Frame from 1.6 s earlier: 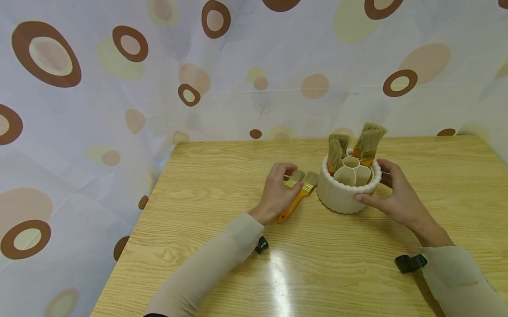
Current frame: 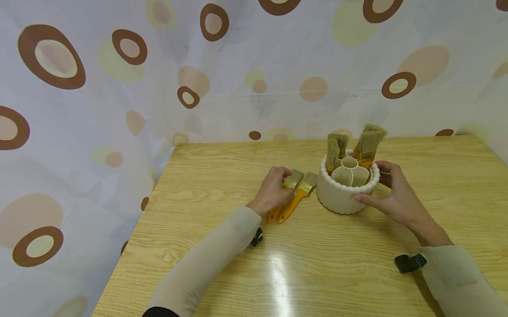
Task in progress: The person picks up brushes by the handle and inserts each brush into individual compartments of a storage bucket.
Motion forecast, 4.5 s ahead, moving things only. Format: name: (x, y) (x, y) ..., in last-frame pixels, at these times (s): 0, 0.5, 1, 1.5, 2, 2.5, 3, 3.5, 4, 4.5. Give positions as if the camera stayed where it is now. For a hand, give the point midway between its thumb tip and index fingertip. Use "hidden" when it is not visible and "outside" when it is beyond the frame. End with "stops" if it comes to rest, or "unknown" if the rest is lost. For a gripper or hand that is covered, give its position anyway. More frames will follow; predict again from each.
left hand: (297, 181) (296, 183) (295, 186) (292, 187) (293, 185) (293, 184) (292, 184) (289, 184) stops

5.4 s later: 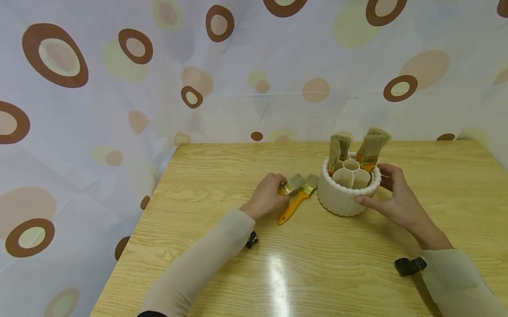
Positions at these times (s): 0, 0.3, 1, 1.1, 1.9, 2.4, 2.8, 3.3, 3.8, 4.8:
paintbrush with orange handle: (283, 189) (283, 190) (287, 191) (286, 191) (291, 191) (295, 190) (299, 188) (305, 186) (310, 184) (328, 173)
left hand: (290, 188) (292, 188) (296, 189) (297, 189) (300, 186) (305, 185) (309, 183) (316, 181) (320, 178) (339, 167)

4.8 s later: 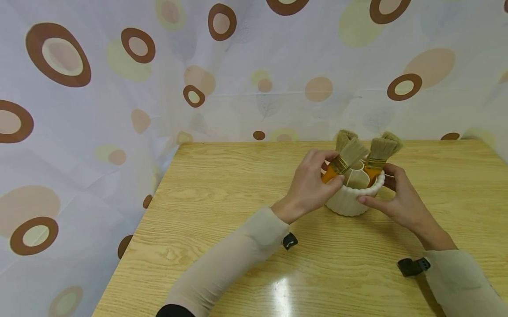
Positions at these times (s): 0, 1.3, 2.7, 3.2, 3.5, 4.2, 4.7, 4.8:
paintbrush with orange handle: (331, 172) (344, 157) (344, 164) (342, 168) (341, 169) stops
left hand: (343, 166) (355, 148) (353, 153) (350, 158) (349, 160) (347, 165) stops

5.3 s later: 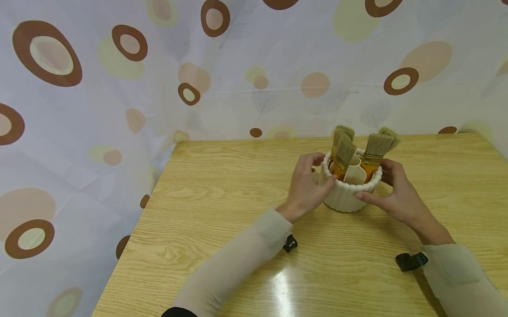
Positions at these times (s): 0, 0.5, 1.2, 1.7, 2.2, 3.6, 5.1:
left hand: (332, 167) (323, 169) (317, 171) (315, 175) (311, 176) (312, 182) (312, 186)

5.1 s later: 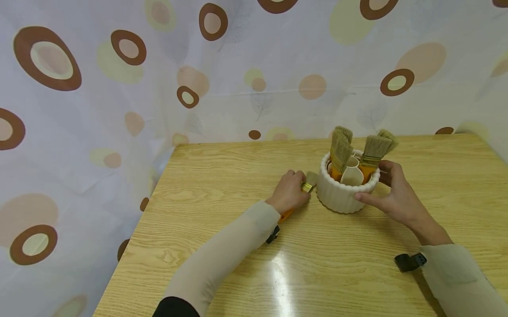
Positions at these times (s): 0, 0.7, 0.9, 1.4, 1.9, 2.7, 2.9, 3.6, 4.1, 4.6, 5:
left hand: (310, 187) (310, 188) (309, 187) (307, 188) (306, 187) (303, 188) (303, 188) (304, 187) (302, 186) stops
right hand: (370, 176) (370, 177) (369, 177) (369, 177) (369, 178) (365, 175) (365, 176) (361, 179) (363, 178) (367, 178) (368, 177)

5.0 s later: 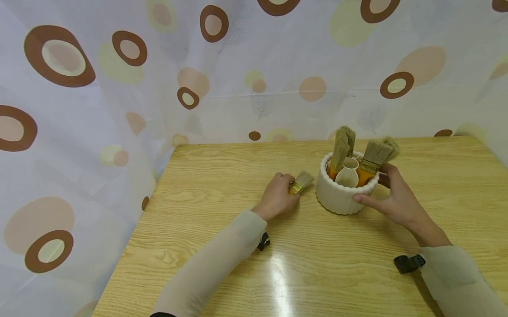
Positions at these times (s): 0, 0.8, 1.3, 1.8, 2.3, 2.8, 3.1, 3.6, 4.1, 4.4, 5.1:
paintbrush with orange handle: (292, 191) (292, 191) (292, 191) (295, 189) (298, 188) (302, 185) (305, 183) (312, 181) (322, 176) (328, 172) (340, 160)
left hand: (300, 186) (300, 186) (301, 187) (303, 184) (307, 181) (311, 177) (315, 175) (323, 172) (332, 168) (338, 163) (350, 149)

